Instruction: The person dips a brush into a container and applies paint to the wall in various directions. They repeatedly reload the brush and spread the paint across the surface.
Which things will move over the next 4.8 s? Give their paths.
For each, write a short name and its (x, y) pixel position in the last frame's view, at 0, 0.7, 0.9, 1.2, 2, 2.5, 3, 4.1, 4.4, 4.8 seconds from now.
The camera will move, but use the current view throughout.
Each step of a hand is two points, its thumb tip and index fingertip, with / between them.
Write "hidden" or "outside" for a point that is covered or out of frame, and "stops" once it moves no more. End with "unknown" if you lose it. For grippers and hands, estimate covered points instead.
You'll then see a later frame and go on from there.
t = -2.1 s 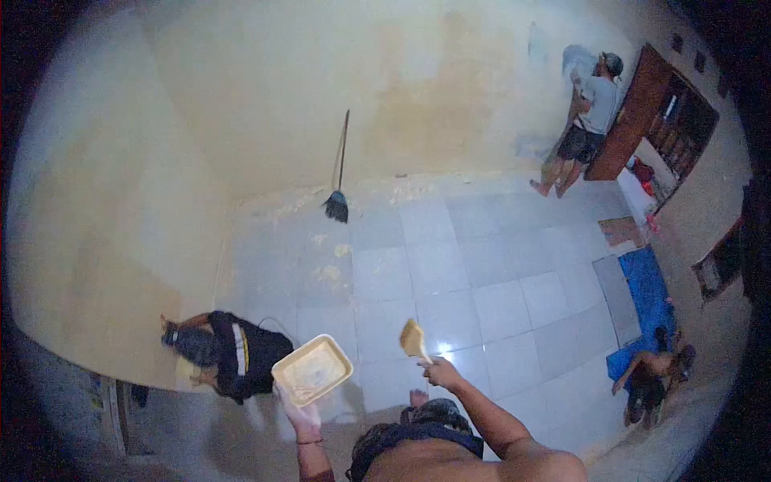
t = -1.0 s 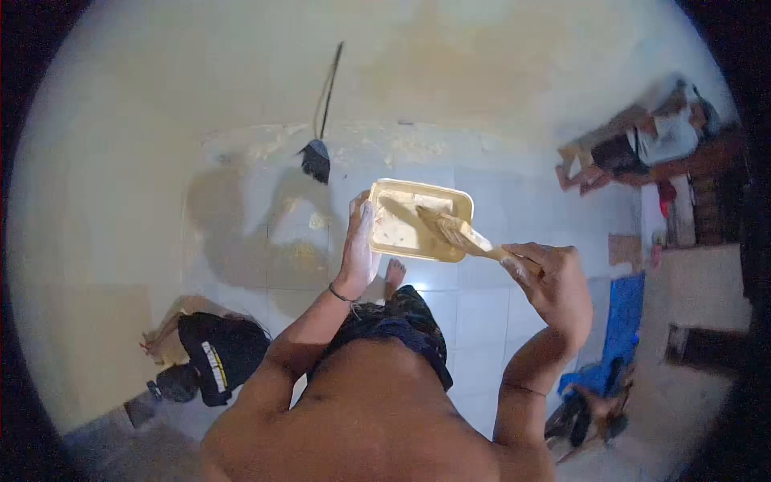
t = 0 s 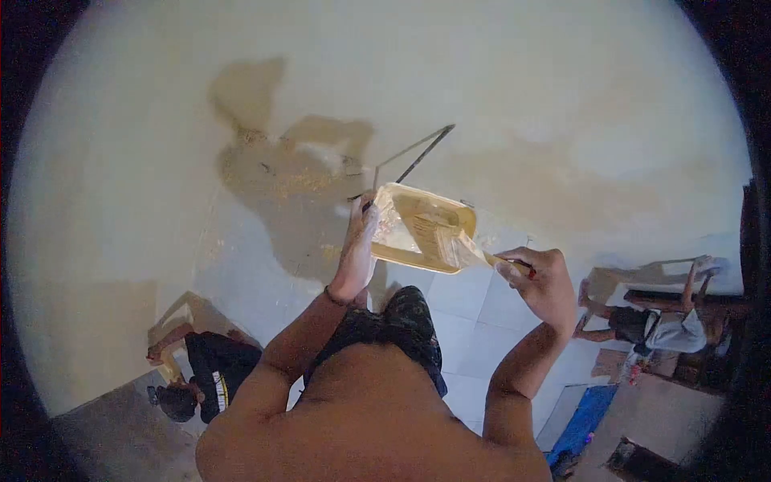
yellow rectangular paint tray: (422, 228) (406, 229) (402, 238) (387, 238) (374, 237) (382, 244) (417, 251) (426, 231) (419, 231) (410, 230)
wide paintbrush: (465, 247) (452, 283) (443, 288) (467, 274) (578, 224) (501, 216) (467, 218) (528, 226) (610, 206) (533, 209)
left hand: (370, 210)/(381, 196) (356, 223)/(367, 208) (352, 218)/(364, 207) (344, 214)/(357, 207) (334, 213)/(348, 210) (347, 219)/(360, 215) (388, 230)/(397, 229) (386, 216)/(398, 210) (378, 218)/(390, 210) (369, 220)/(383, 210)
right hand: (501, 268)/(502, 259) (478, 310)/(476, 307) (453, 328)/(452, 324) (454, 329)/(466, 309) (534, 275)/(569, 268) (478, 261)/(503, 254) (453, 258)/(473, 247) (517, 258)/(525, 251) (588, 247)/(597, 238) (523, 246)/(532, 236)

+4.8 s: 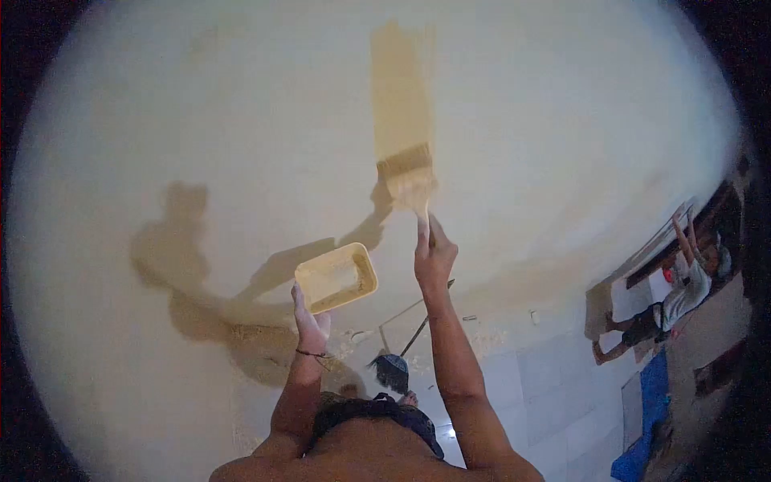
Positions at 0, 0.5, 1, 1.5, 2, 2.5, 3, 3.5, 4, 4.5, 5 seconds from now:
yellow rectangular paint tray: (336, 278) (330, 279) (328, 280) (320, 275) (310, 278) (314, 280) (311, 286) (309, 287) (306, 286) (317, 319) (341, 350)
wide paintbrush: (412, 188) (428, 163) (425, 61) (472, 105) (429, 222) (408, 219) (415, 233) (390, 144) (394, 164) (386, 247) (469, 158)
left hand: (296, 289)/(305, 276) (288, 291)/(297, 277) (290, 292)/(300, 279) (280, 293)/(286, 278) (271, 295)/(279, 279) (275, 295)/(285, 280) (275, 296)/(283, 283) (276, 298)/(282, 286) (275, 299)/(279, 287) (284, 322)/(293, 312) (317, 356)/(326, 346)
right hand: (425, 222)/(429, 210) (439, 200)/(444, 190) (458, 106)/(450, 102) (487, 155)/(468, 165) (435, 260)/(425, 273) (411, 255)/(407, 268) (417, 260)/(412, 276) (397, 186)/(390, 209) (401, 210)/(394, 218) (399, 271)/(399, 275) (472, 189)/(464, 186)

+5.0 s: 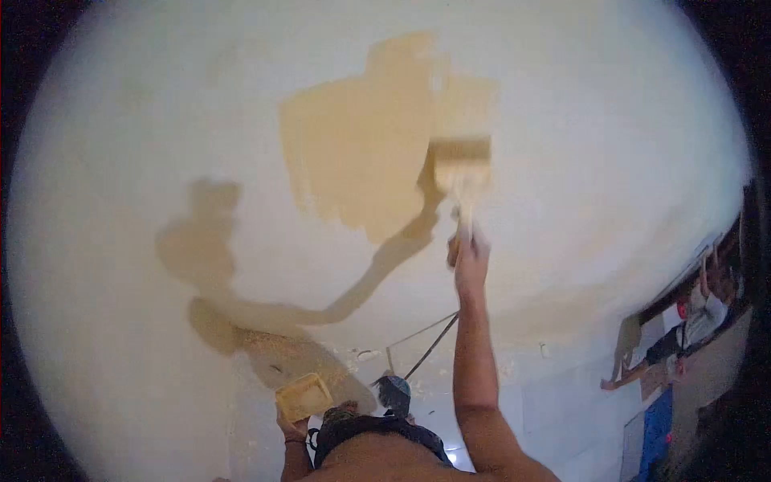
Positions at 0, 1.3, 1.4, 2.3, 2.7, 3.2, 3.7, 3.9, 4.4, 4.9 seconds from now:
wide paintbrush: (461, 176) (453, 199) (440, 246) (407, 311) (352, 276) (337, 288) (424, 303) (377, 294) (440, 282) (422, 308)
left hand: (276, 402)/(288, 392) (279, 417)/(284, 406) (275, 418)/(283, 407) (277, 418)/(285, 404) (277, 413)/(285, 399) (281, 402)/(288, 391) (287, 391)/(295, 383) stops
right hand: (464, 222)/(454, 217) (458, 242)/(448, 257) (444, 279)/(436, 296) (412, 341)/(410, 343) (373, 305)/(386, 304) (367, 314)/(378, 313) (435, 331)/(441, 336) (403, 318)/(413, 317) (439, 311)/(436, 322) (420, 329)/(412, 343)

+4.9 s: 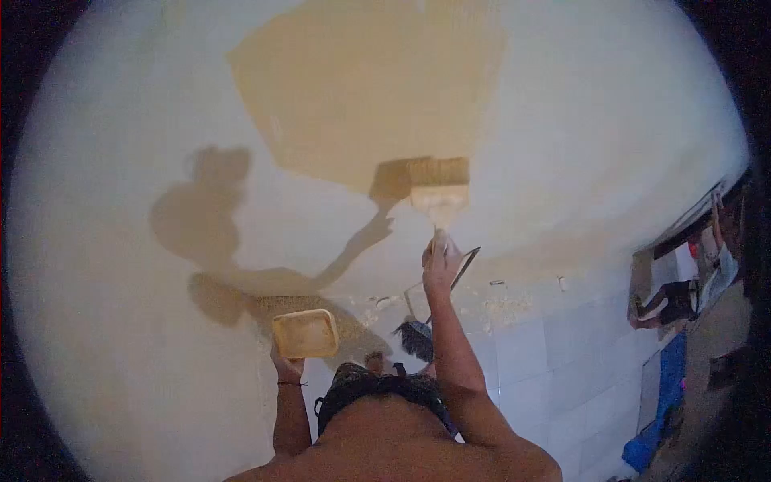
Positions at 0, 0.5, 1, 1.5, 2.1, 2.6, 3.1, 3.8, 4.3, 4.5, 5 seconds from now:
yellow rectangular paint tray: (305, 334) (306, 334) (310, 333) (306, 332) (306, 331) (306, 333) (306, 332) (326, 336) (325, 324) (331, 312) (343, 322)
wide paintbrush: (440, 200) (470, 195) (452, 228) (426, 226) (381, 201) (359, 201) (371, 203) (580, 49) outside (469, 24) (511, 9)
left hand: (273, 337)/(284, 326) (275, 336)/(285, 324) (275, 334)/(289, 322) (269, 331)/(286, 320) (273, 335)/(286, 325) (271, 333)/(286, 321) (273, 332)/(287, 321) (285, 335)/(301, 321) (280, 329)/(297, 315) (285, 316)/(304, 301) (299, 321)/(318, 308)
right hand: (439, 230)/(430, 252) (471, 236)/(467, 239) (454, 268)/(461, 259) (426, 265)/(437, 248) (415, 248)/(404, 219) (395, 249)/(387, 221) (405, 245)/(399, 221) (578, 127)/(600, 102) (542, 29)/outside (496, 96)/(506, 60) (537, 91)/(551, 54)

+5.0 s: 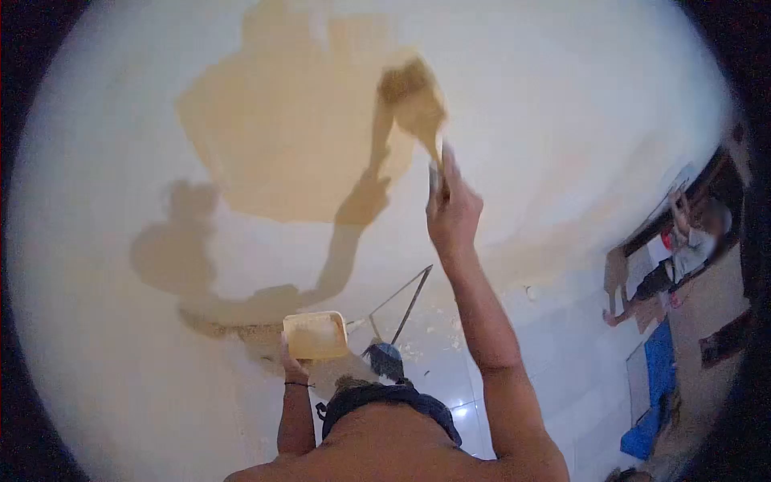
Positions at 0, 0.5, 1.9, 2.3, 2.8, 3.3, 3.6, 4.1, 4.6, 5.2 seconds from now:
yellow rectangular paint tray: (316, 336) (325, 327) (343, 306) (348, 305) (371, 287) (352, 288) (285, 271) (245, 240) stops
wide paintbrush: (420, 113) (391, 317) (369, 302) (390, 320) (412, 306) (397, 304) (321, 250) (265, 248) (272, 253) (218, 84)
left hand: (281, 336)/(296, 326) (285, 330)/(293, 316) (301, 300)/(309, 288) (304, 301)/(311, 287) (324, 270)/(336, 260) (299, 281)/(316, 270) (238, 278)/(262, 263) (205, 251)/(217, 243) (209, 253)/(219, 243) (211, 251)/(223, 240)
right hand: (435, 173)/(446, 145) (418, 351)/(423, 338) (405, 313)/(406, 302) (428, 337)/(438, 331) (445, 334)/(454, 333) (430, 333)/(438, 336) (357, 299)/(360, 305) (297, 284)/(305, 281) (302, 296)/(310, 289) (238, 145)/(239, 105)

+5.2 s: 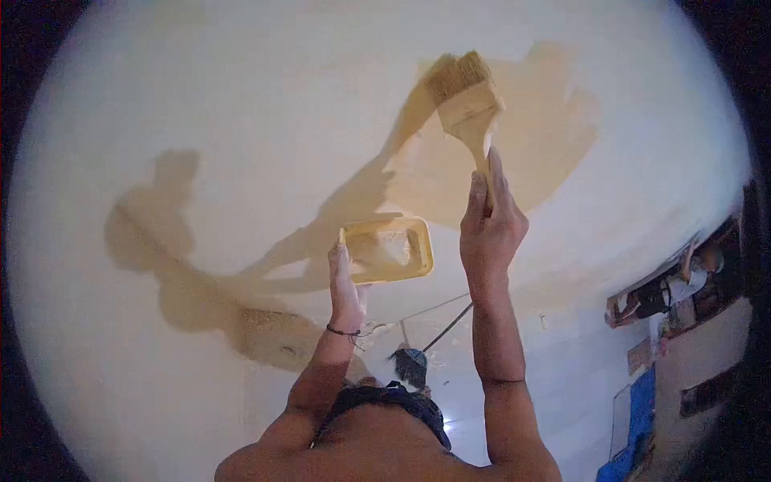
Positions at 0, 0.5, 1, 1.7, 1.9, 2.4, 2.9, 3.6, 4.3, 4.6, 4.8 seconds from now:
yellow rectangular paint tray: (385, 249) (390, 254) (390, 262) (378, 274) (377, 272) (368, 277) (359, 280) (373, 276) (401, 260) (423, 255) (431, 252)
wide paintbrush: (470, 113) (468, 153) (443, 220) (434, 180) (464, 198) (459, 207) (424, 195) (487, 138) (530, 155) (585, 96) (546, 132)
left hand: (341, 248)/(348, 238) (343, 254)/(350, 247) (345, 255)/(352, 250) (339, 272)/(347, 263) (338, 272)/(348, 261) (331, 283)/(338, 269) (319, 291)/(329, 275) (325, 290)/(339, 273) (338, 273)/(353, 254) (362, 269)/(373, 250) (357, 266)/(371, 244)
right hand: (476, 181)/(493, 149) (472, 234)/(488, 205) (452, 279)/(463, 255) (447, 231)/(456, 207) (475, 239)/(480, 221) (471, 245)/(478, 226) (449, 227)/(450, 205) (500, 190)/(509, 166) (546, 208)/(550, 188) (595, 149)/(595, 134) (567, 185)/(569, 163)

